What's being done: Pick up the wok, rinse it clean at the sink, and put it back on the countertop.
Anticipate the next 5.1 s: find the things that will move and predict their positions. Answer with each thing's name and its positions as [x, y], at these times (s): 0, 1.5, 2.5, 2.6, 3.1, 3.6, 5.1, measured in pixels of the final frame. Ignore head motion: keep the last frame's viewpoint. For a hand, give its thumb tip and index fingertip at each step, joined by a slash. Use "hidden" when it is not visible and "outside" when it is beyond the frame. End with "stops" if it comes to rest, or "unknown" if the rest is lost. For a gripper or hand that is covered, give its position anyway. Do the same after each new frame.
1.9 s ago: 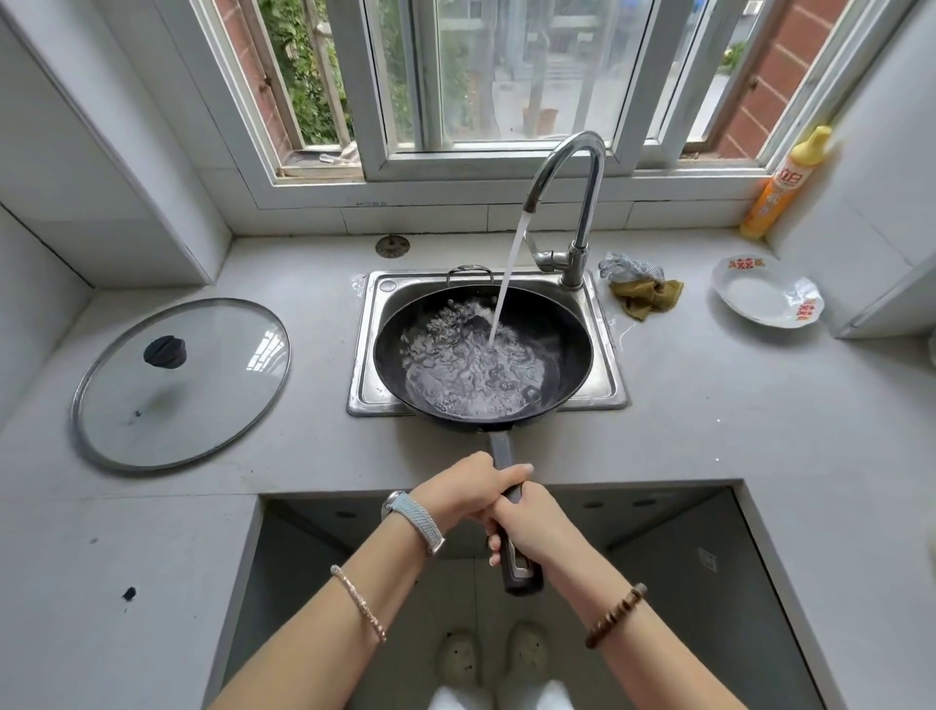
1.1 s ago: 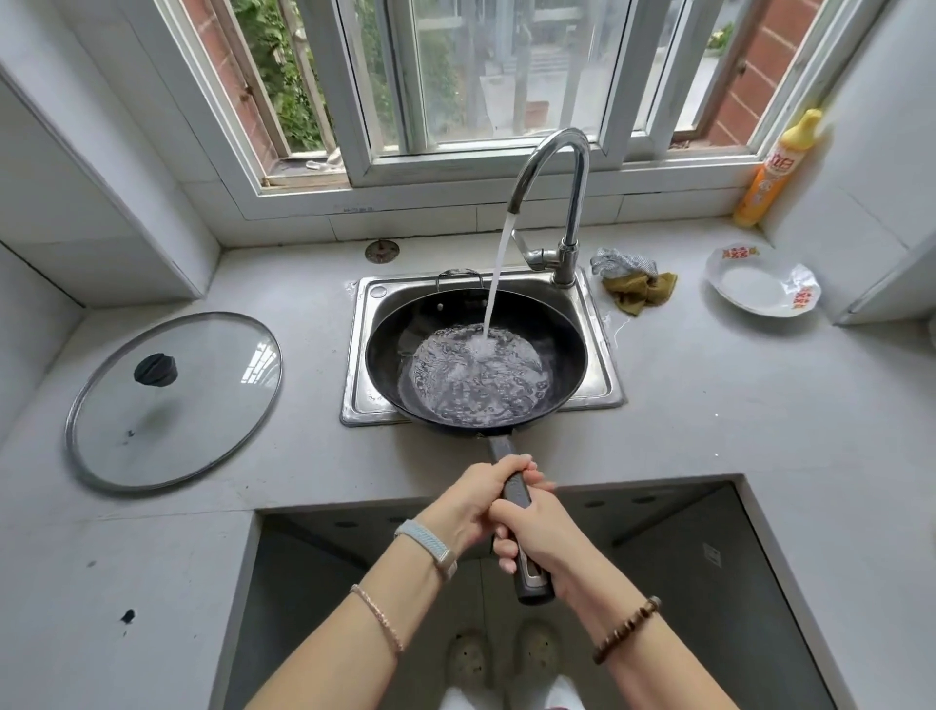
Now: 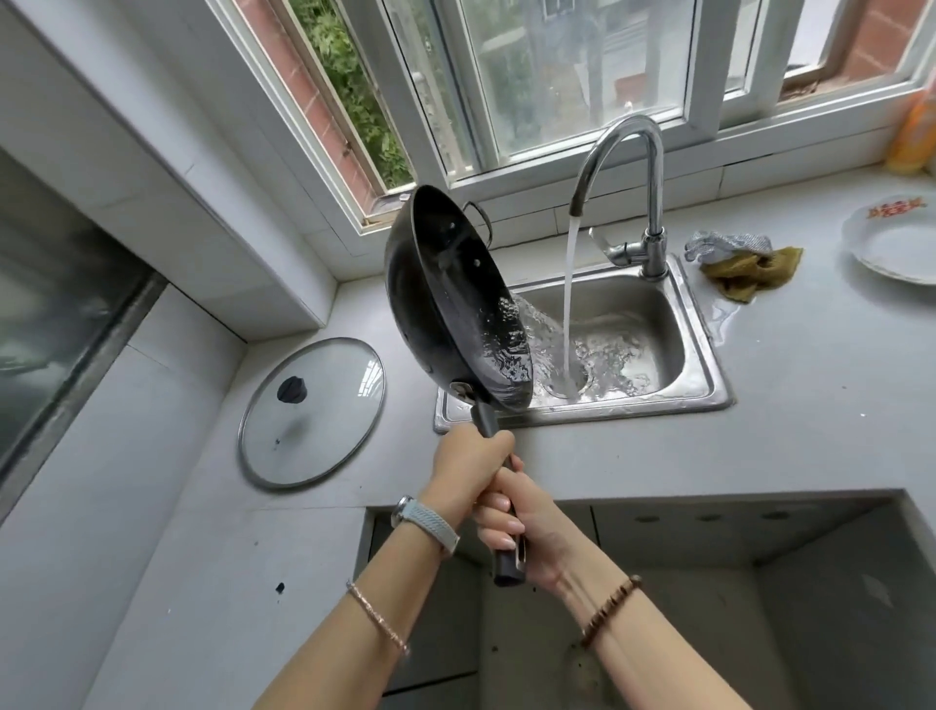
black wok with long handle: [456, 300] [509, 313] [583, 335] [587, 339] [573, 338] [552, 331] [549, 330]
left hand: [506, 442]/[514, 469] [549, 445]/[559, 474] [641, 455]/[626, 479] [645, 458]/[625, 482] [614, 453]/[596, 471] [592, 438]/[576, 452] [584, 428]/[579, 456]
right hand: [474, 481]/[492, 467] [515, 486]/[534, 482] [595, 509]/[591, 500] [599, 513]/[592, 504] [572, 499]/[568, 489] [552, 479]/[553, 468] [546, 481]/[547, 465]

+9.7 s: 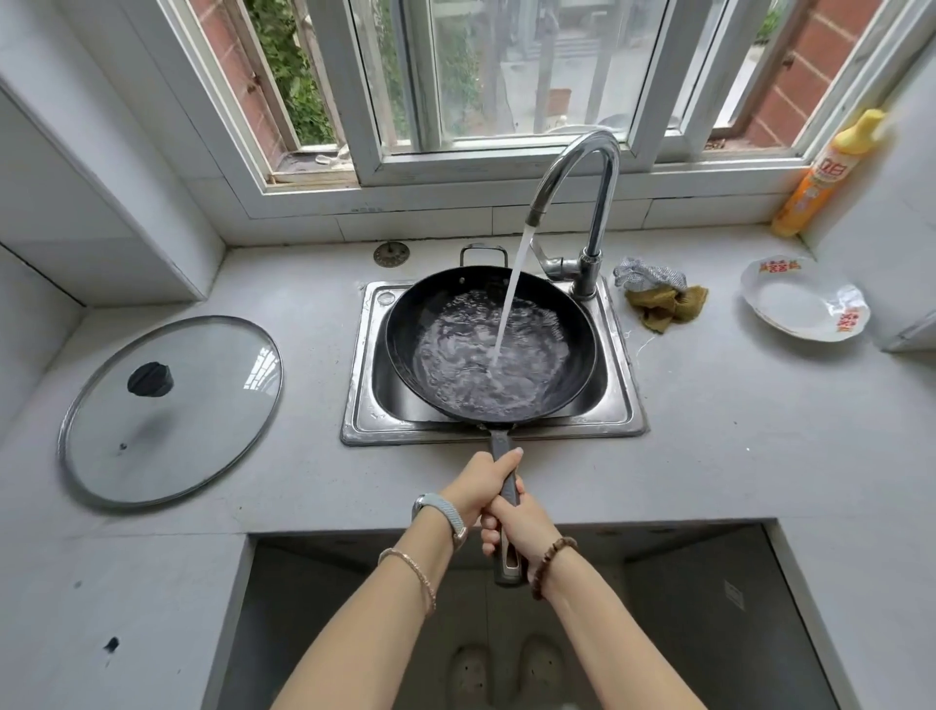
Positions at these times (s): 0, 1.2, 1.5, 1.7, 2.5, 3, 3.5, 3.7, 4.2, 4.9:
black wok with long handle: [491, 347] [463, 341] [450, 338] [441, 331] [382, 266] [399, 274] [390, 224] [378, 178] [394, 162] [409, 324]
left hand: [521, 451]/[517, 483] [497, 454]/[489, 479] [482, 465]/[468, 485] [469, 471]/[454, 488] [421, 455]/[407, 476] [421, 464]/[412, 494] [398, 447]/[382, 469] [392, 423]/[367, 440] [396, 411]/[370, 426] [433, 478]/[424, 504]
right hand: [480, 501]/[488, 499] [463, 498]/[475, 501] [449, 510]/[462, 511] [435, 511]/[452, 519] [386, 502]/[396, 521] [394, 505]/[422, 574] [391, 503]/[404, 575] [383, 493]/[400, 571] [409, 558]/[413, 581] [391, 528]/[423, 546]

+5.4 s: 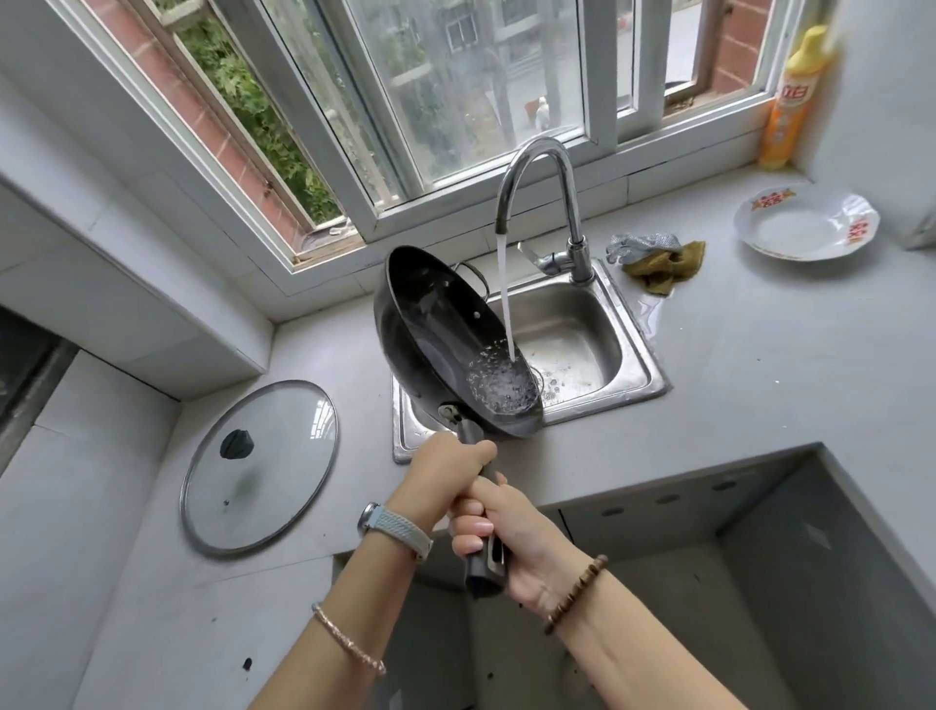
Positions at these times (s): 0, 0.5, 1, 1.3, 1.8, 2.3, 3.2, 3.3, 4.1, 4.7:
black wok with long handle: [456, 344] [488, 364] [512, 399] [514, 414] [540, 411] [574, 352] [497, 378] [477, 376] [392, 314] [352, 249]
left hand: [496, 449]/[488, 468] [519, 460]/[503, 479] [559, 478]/[555, 503] [575, 486]/[576, 513] [616, 471]/[622, 508] [626, 436]/[627, 461] [560, 446]/[569, 480] [540, 447]/[552, 483] [470, 432]/[465, 459] [434, 400]/[417, 430]
right hand: [449, 482]/[470, 486] [461, 495]/[482, 490] [512, 538]/[516, 519] [528, 545]/[529, 537] [580, 543]/[578, 534] [595, 508]/[591, 491] [525, 510]/[526, 507] [505, 510]/[509, 497] [436, 480]/[465, 486] [421, 462]/[454, 478]

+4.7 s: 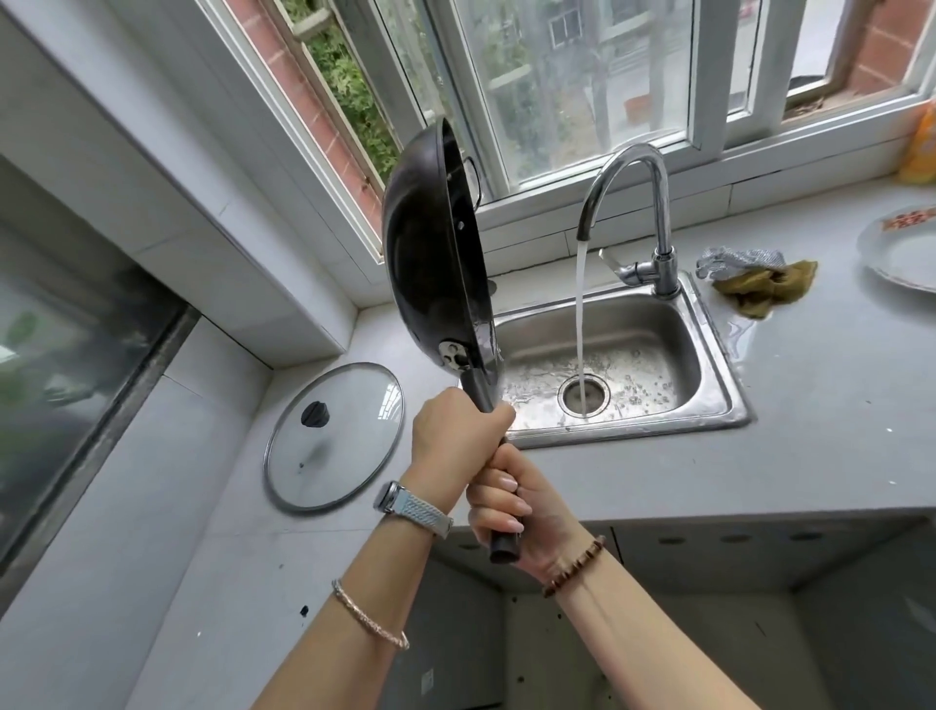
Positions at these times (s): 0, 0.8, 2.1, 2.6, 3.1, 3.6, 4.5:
black wok with long handle: [437, 252] [429, 261] [461, 347] [515, 370] [564, 375] [576, 364] [573, 378]
left hand: [497, 401]/[478, 428] [509, 403]/[505, 421] [495, 433]/[494, 447] [528, 454]/[518, 471] [575, 456]/[550, 465] [586, 443]/[565, 450] [621, 456]/[608, 470]
right hand: [479, 458]/[508, 478] [467, 458]/[491, 460] [452, 497]/[466, 493] [480, 504]/[504, 510] [527, 487]/[554, 501] [547, 463]/[571, 476] [584, 484]/[580, 502]

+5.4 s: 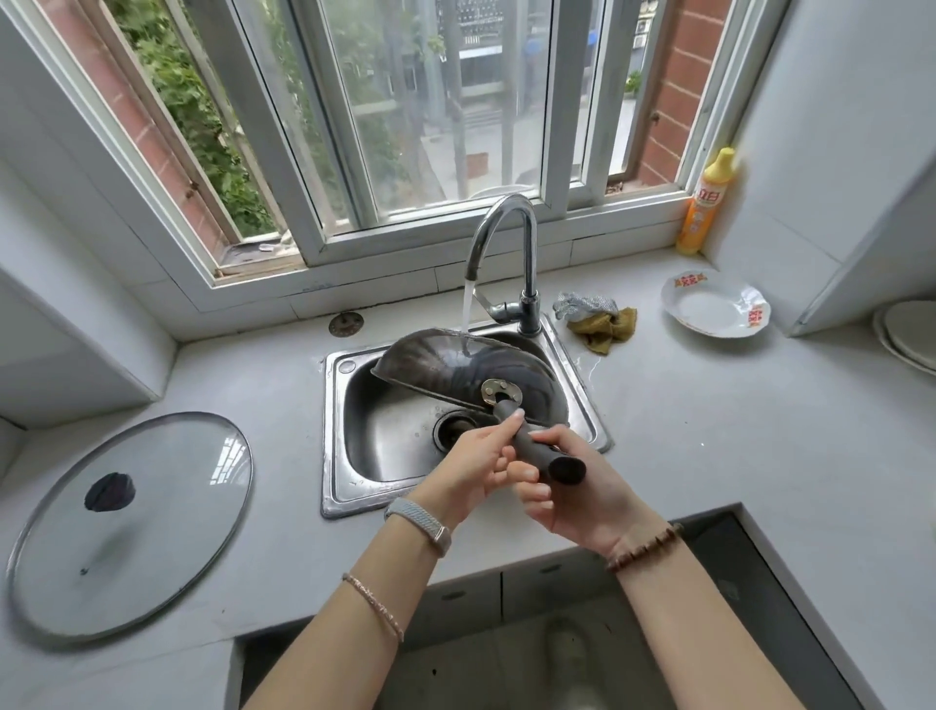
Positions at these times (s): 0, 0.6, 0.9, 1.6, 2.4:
black wok with long handle: [475, 370] [497, 305] [501, 297] [501, 317] [457, 356]
left hand: [526, 412]/[535, 444] [556, 333]/[551, 360] [561, 327]/[559, 351] [567, 316]/[565, 333] [508, 391]/[512, 416]
right hand: [525, 436]/[509, 454] [573, 319]/[545, 337] [575, 307]/[552, 327] unknown

